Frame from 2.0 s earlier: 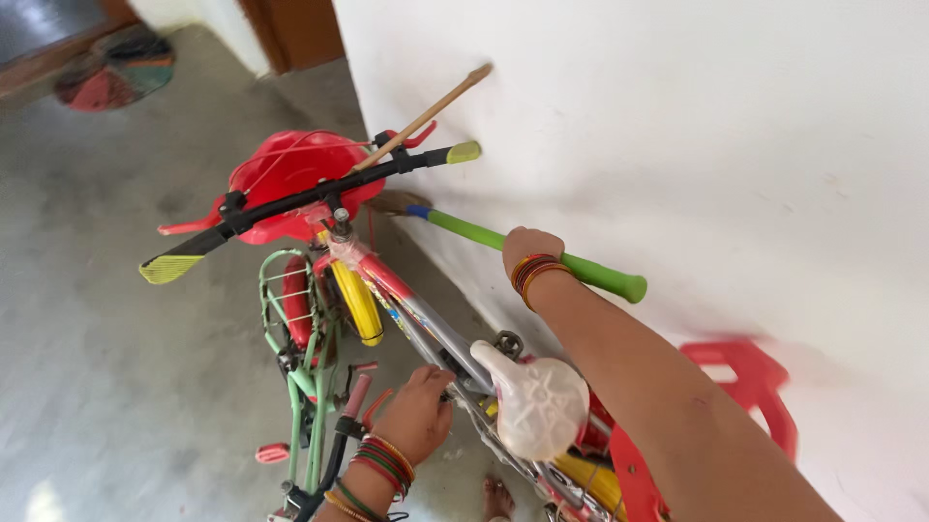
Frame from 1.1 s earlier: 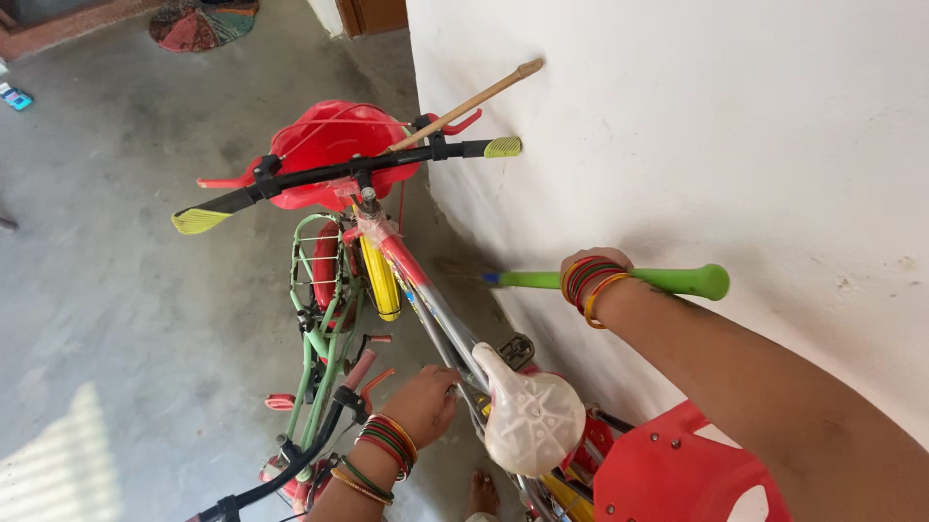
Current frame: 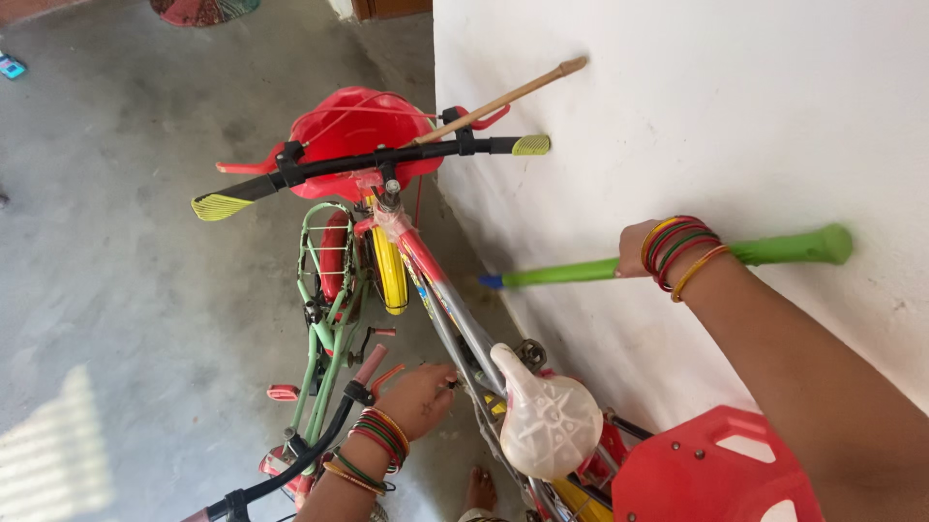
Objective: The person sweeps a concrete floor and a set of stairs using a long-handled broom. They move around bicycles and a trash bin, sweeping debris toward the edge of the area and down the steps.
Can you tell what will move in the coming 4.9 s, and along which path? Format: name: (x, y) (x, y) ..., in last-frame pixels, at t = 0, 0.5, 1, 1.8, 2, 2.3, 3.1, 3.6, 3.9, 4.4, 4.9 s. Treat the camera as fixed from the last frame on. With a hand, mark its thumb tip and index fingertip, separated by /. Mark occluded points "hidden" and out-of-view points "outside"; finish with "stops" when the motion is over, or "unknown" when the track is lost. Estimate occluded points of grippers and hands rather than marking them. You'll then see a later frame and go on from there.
grass broom with green handle: (610, 270) (516, 300) (580, 335) outside outside outside outside outside outside (425, 520) outside
left hand: (447, 395)/(454, 378) (404, 438)/(406, 420) (396, 487)/(401, 464) outside outside outside outside outside outside outside outside
right hand: (622, 273)/(644, 266) (539, 303)/(540, 294) (594, 363)/(619, 344) outside outside outside outside outside outside outside outside

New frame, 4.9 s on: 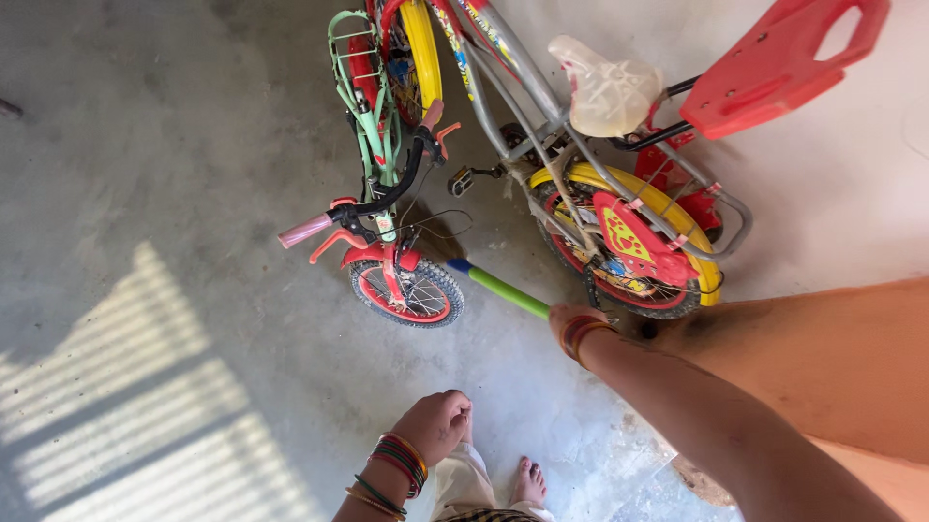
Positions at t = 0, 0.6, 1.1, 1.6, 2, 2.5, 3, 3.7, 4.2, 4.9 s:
grass broom with green handle: (515, 297) (652, 287) (625, 385) (607, 372) (618, 426) (555, 472) outside outside outside outside
left hand: (461, 416)/(466, 408) (516, 442)/(515, 427) (507, 464)/(512, 447) (553, 485)/(553, 467) (519, 510)/(525, 495) outside/(492, 514) outside outside outside outside
right hand: (559, 339)/(569, 340) (698, 300)/(697, 291) (680, 426)/(674, 414) (625, 458)/(628, 455) (641, 494)/(651, 500) (564, 520)/outside outside outside outside outside

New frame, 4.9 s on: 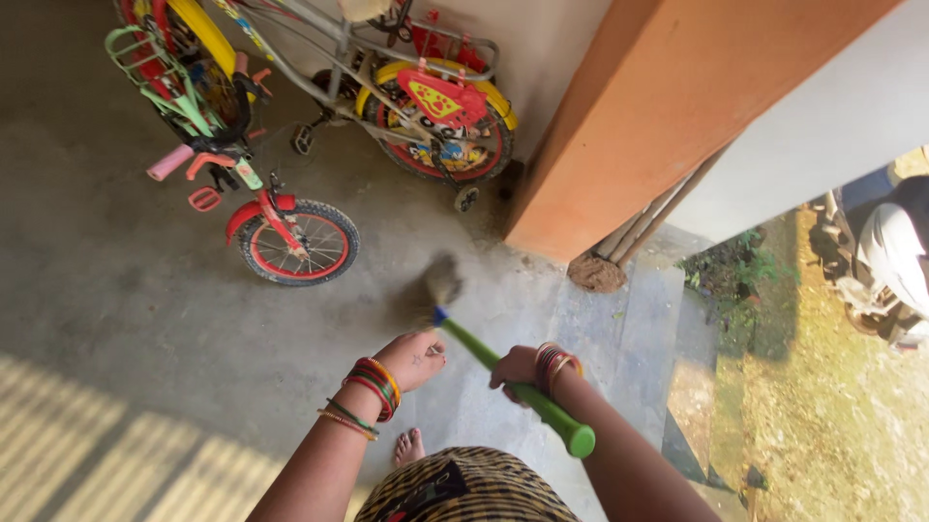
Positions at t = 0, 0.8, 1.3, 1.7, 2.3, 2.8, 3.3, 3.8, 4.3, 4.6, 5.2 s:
grass broom with green handle: (483, 354) (442, 251) (444, 222) (392, 357) (354, 321) (227, 285) (276, 363) (221, 357) (398, 421) (364, 453) (391, 445)
left hand: (443, 359)/(439, 348) (391, 294)/(385, 294) (423, 317)/(417, 321) (404, 377)/(400, 383) (385, 408)/(379, 406) (314, 365)/(310, 367) (266, 360)/(265, 362) (296, 425)/(292, 430) (398, 462)/(393, 469) (402, 479)/(400, 479) (406, 472)/(403, 463)
right hand: (493, 384)/(508, 394) (476, 278)/(486, 279) (476, 255)/(483, 252) (436, 352)/(444, 351) (391, 327)/(394, 324) (281, 314)/(288, 315) (342, 345)/(345, 336) (277, 332)/(280, 327) (449, 411)/(444, 401) (410, 423)/(413, 415) (414, 434)/(419, 427)

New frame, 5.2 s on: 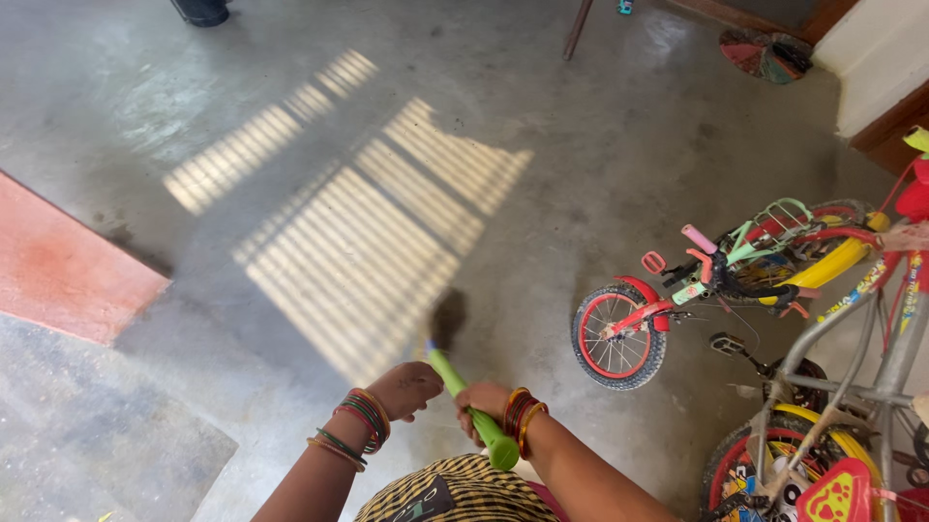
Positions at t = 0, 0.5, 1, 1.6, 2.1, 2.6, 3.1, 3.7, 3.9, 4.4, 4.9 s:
grass broom with green handle: (453, 383) (566, 255) (545, 273) (551, 165) (522, 198) (523, 90) (579, 129) (459, 74) (496, 60) (528, 93) (380, 68)
left hand: (436, 390)/(439, 389) (505, 327)/(507, 332) (510, 283)/(504, 282) (490, 181)/(489, 186) (474, 165)/(471, 169) (511, 106)/(512, 116) (522, 117)/(522, 127) (468, 112)/(464, 119) (476, 101)/(473, 110) (433, 88)/(434, 99) (400, 73)/(400, 82)
right hand: (457, 405)/(462, 410) (564, 301)/(567, 302) (541, 307)/(540, 312) (542, 196)/(548, 197) (520, 230)/(523, 234) (534, 122)/(538, 123) (572, 151)/(577, 150) (479, 103)/(483, 105) (507, 91)/(508, 94) (525, 112)/(528, 112) (411, 93)/(414, 93)

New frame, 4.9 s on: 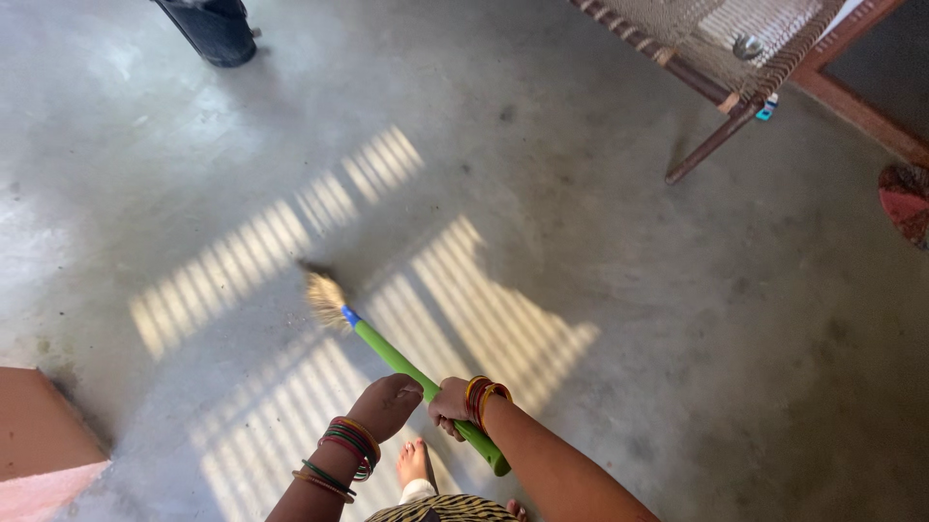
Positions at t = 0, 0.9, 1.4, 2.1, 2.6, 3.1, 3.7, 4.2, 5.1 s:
grass broom with green handle: (392, 357) (511, 260) (347, 266) (354, 341) (218, 498) (352, 517) outside outside outside
left hand: (418, 394)/(418, 392) (367, 331)/(372, 335) (347, 319)/(350, 321) (245, 438)/(256, 433) outside/(234, 517) outside outside outside outside
right hand: (432, 420)/(436, 418) (508, 297)/(510, 297) (390, 312)/(395, 314) (366, 397)/(378, 400) outside outside outside outside outside

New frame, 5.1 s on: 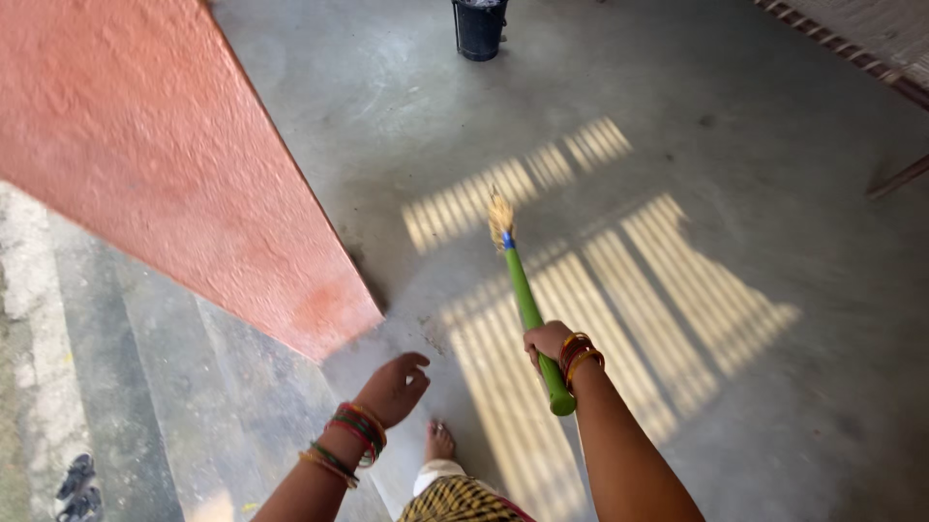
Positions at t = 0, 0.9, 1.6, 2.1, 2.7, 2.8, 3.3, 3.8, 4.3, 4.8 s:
grass broom with green handle: (525, 302) (441, 299) (452, 415) (342, 349) (370, 416) (371, 423) (280, 358) (271, 449) (173, 433) (161, 495)
left hand: (422, 380)/(423, 364) (432, 337)/(434, 332) (350, 356)/(355, 356) (354, 387)/(366, 379) (329, 401)/(344, 395) (334, 398)/(350, 393) (281, 374)/(287, 369) (253, 404)/(259, 401) (229, 405)/(236, 400) (273, 385)/(282, 380)
right hand: (528, 343)/(531, 351) (475, 334)/(475, 349) (494, 502)/(496, 494) (313, 423)/(321, 442) (335, 464)/(327, 484) (334, 461)/(322, 482) (238, 388)/(231, 406) (223, 457)/(214, 473) (95, 475)/(108, 494) (82, 519)/outside

